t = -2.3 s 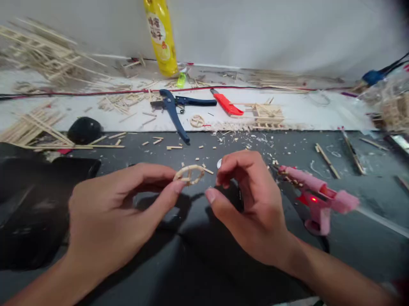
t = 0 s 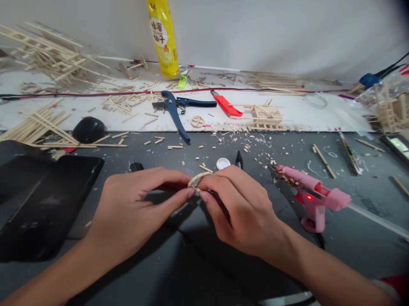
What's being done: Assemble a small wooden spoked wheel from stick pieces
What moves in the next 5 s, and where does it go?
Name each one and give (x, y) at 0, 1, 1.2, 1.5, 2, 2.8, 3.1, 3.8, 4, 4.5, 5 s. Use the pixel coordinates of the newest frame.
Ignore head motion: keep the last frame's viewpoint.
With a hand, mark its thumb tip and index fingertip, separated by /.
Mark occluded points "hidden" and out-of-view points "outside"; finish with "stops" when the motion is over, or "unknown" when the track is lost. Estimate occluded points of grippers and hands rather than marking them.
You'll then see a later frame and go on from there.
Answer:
wooden ring with a single crossbar: (199, 181) (184, 170) (191, 182) (194, 186) (191, 179) (180, 198) (181, 191) (189, 190) (190, 190) (195, 195) (197, 195)
short wooden spoke piece: (197, 190) (197, 201) (197, 203) (197, 206) (197, 206) (197, 206) (200, 203) (211, 191) (209, 188) (201, 198) (203, 198)
left hand: (193, 188)/(196, 186) (177, 171)/(177, 165) (184, 177)/(187, 176) (185, 181)/(188, 182) (190, 181)/(192, 181) (180, 204)/(189, 191) (186, 195)/(186, 194) (194, 191)/(196, 183) (195, 195)/(199, 177) (199, 206)/(204, 182) (199, 208)/(204, 188)
right hand: (206, 195)/(197, 193) (197, 197)/(205, 202) (194, 197)/(195, 193) (197, 192)/(199, 206) (204, 187)/(197, 184) (222, 232)/(213, 232) (198, 210)/(201, 215) (212, 196)/(212, 186) (213, 191)/(211, 189) (214, 200)/(205, 205) (213, 200)/(206, 199)

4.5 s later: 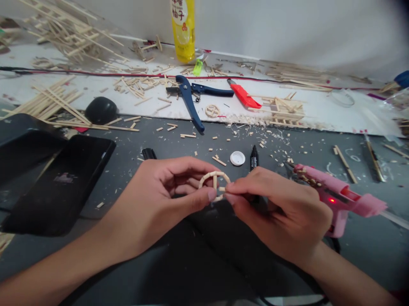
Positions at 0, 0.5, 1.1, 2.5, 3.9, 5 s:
wooden ring with a single crossbar: (215, 185) (216, 186) (212, 186) (214, 193) (221, 198) (212, 193)
short wooden spoke piece: (222, 189) (222, 189) (220, 189) (224, 196) (228, 201) (220, 197)
left hand: (218, 197)/(225, 173) (217, 199)/(224, 179) (220, 198)/(222, 180) (215, 196)/(222, 187) (228, 199)/(232, 180) (221, 200)/(218, 186)
right hand: (234, 193)/(226, 197) (230, 193)/(226, 191) (229, 196)/(222, 188) (226, 200)/(223, 195) (221, 218)/(233, 206) (219, 211)/(224, 200)

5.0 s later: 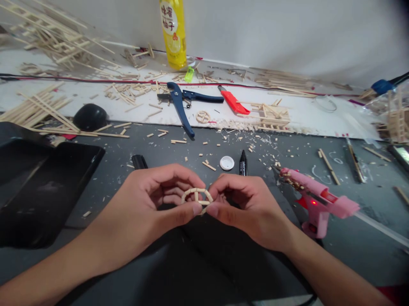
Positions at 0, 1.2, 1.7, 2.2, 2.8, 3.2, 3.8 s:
wooden ring with a single crossbar: (197, 200) (198, 204) (202, 214) (197, 195) (202, 191) (202, 189) (194, 193)
short wooden spoke piece: (204, 203) (204, 206) (208, 216) (200, 208) (207, 203) (206, 197) (210, 207)
left hand: (206, 206)/(204, 193) (202, 213)/(198, 195) (208, 232)/(201, 205) (203, 201)/(197, 185) (205, 210)/(204, 188) (205, 198)/(203, 183) (204, 190)/(201, 183)
right hand: (203, 217)/(209, 206) (206, 211)/(209, 209) (204, 221)/(215, 222) (206, 210)/(213, 185) (207, 200)/(209, 203) (214, 198)/(211, 203) (212, 210)/(213, 213)

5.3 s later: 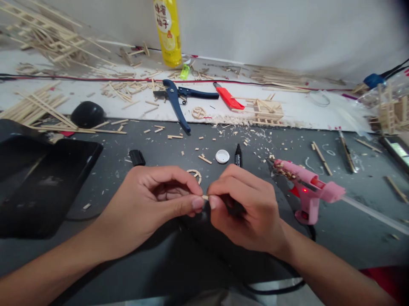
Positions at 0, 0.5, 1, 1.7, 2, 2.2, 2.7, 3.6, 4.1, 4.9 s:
short wooden spoke piece: (205, 198) (158, 157) (202, 192) (201, 196) (202, 197) (201, 198) (198, 199) (168, 155) (151, 129) hidden
left hand: (204, 206)/(200, 200) (159, 158)/(146, 150) (197, 194)/(194, 191) (193, 194)/(198, 198) (190, 195)/(199, 197) (186, 199)/(197, 200) (185, 196)/(193, 199) (198, 190)/(198, 192) (140, 122)/(148, 128) (107, 103)/(112, 108)
right hand: (211, 199)/(209, 206) (214, 204)/(237, 223) (204, 206)/(202, 204) (201, 200)/(205, 208) (201, 198)/(207, 210) (200, 197)/(209, 210) (197, 203)/(209, 212) (203, 193)/(203, 194) (166, 103)/(183, 92) (182, 95)/(189, 86)

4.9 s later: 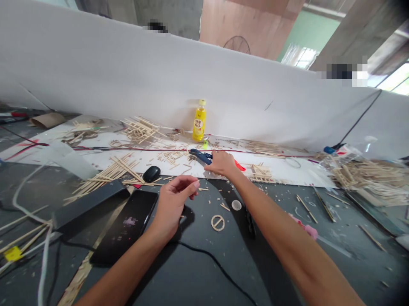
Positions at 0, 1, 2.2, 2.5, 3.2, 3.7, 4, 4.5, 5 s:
blue cutting pliers: (202, 156) (216, 212) (216, 213) (217, 215) (216, 214) (216, 214) (215, 216) (215, 218) (219, 215)
left hand: (201, 182)/(197, 182) (209, 200)/(204, 200) (205, 200)/(207, 201) (204, 203)/(208, 201) (206, 203)/(210, 202) (207, 201)/(207, 201) (205, 205)/(208, 203) (205, 206)/(208, 204) unknown
right hand: (209, 162)/(212, 156) (224, 237)/(222, 227) (223, 238)/(229, 241) (222, 244)/(225, 241) (224, 247)/(229, 245) (220, 243)/(223, 240) (219, 246)/(223, 243) (221, 249)/(225, 246) (223, 243)/(225, 241)

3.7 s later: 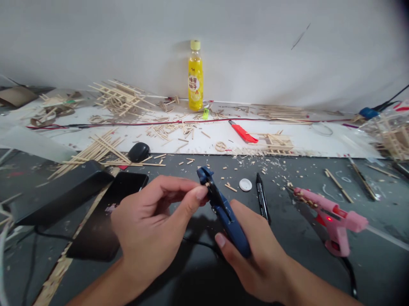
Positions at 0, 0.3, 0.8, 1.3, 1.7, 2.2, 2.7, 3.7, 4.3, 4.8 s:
blue cutting pliers: (217, 199) (216, 201) (216, 204) (221, 201) (221, 201) (221, 199) (219, 196) (170, 123) (181, 133) (181, 133)
left hand: (198, 186)/(198, 188) (195, 192)/(198, 191) (195, 195)/(199, 193) unknown
right hand: (221, 238)/(225, 235) (220, 243)/(224, 239) (222, 244)/(228, 243) (225, 242)/(227, 239) (224, 242)/(227, 240) (224, 239)/(229, 243) (226, 235)/(232, 240) (175, 132)/(181, 123) (200, 164)/(198, 170) (237, 200)/(232, 202)

